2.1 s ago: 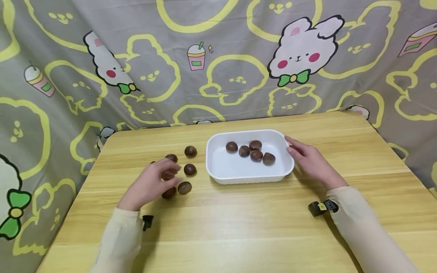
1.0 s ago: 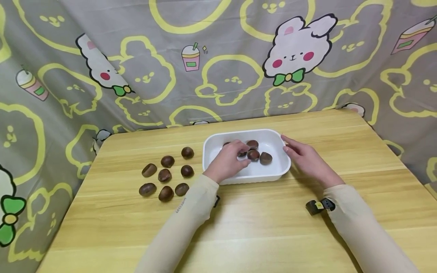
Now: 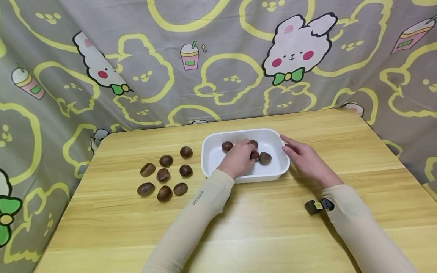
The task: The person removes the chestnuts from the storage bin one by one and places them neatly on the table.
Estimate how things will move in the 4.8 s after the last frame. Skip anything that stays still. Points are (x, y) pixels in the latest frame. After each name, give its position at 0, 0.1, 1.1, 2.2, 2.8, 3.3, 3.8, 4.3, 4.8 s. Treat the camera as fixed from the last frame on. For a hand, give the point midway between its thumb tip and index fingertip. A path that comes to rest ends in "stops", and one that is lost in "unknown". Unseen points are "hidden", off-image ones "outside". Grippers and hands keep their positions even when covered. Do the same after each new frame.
brown chestnut: (254, 155) (254, 156) (255, 157) (240, 152) (224, 153) (209, 160) (192, 161) (166, 172) (137, 191)
left hand: (254, 157) (254, 157) (255, 161) (243, 155) (226, 156) (211, 162) (193, 164) (166, 176) (138, 194)

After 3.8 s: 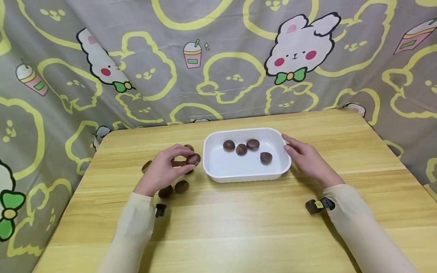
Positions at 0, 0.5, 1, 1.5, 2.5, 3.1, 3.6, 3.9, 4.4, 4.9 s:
brown chestnut: (194, 159) (168, 170) (139, 188) (137, 198) stops
left hand: (195, 162) (168, 173) (140, 191) (137, 200) (139, 194) (149, 177) (198, 157) (231, 152) (253, 153) (264, 157)

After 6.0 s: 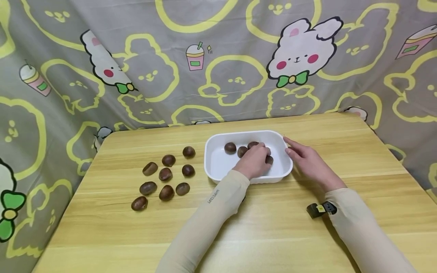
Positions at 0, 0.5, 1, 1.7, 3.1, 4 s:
brown chestnut: (268, 160) (268, 159) (256, 156) (245, 157) (205, 154) (152, 159)
left hand: (271, 161) (269, 161) (261, 158) (249, 159) (206, 155) (152, 159)

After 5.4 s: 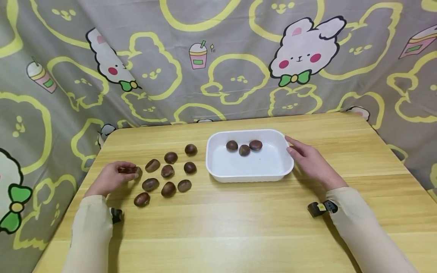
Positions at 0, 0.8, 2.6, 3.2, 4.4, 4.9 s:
brown chestnut: (232, 146) (232, 146) (233, 147) (234, 151) (213, 147) (182, 154)
left hand: (136, 171) (140, 153) (236, 147) (236, 152) (214, 148) (184, 155)

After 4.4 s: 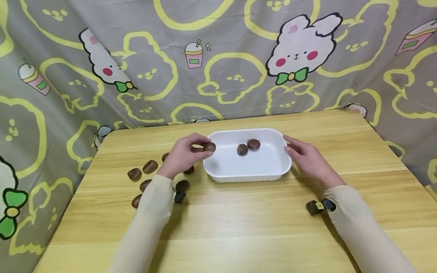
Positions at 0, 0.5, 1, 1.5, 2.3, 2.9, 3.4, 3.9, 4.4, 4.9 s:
brown chestnut: (210, 147) (179, 155) (150, 167) (132, 177) (126, 191) stops
left hand: (211, 148) (181, 156) (151, 168) (133, 178) (127, 191) (129, 191) (126, 178) (166, 155) (219, 152) (240, 147)

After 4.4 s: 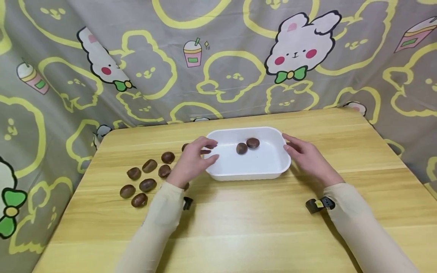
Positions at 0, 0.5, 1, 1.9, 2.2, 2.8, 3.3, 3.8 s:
brown chestnut: (242, 148) (242, 148) (242, 148) (243, 147) (243, 149) (242, 150) (237, 144) (227, 145)
left hand: (218, 151) (240, 146) (244, 147) (246, 147) (245, 149) (244, 150) (242, 145) (231, 147)

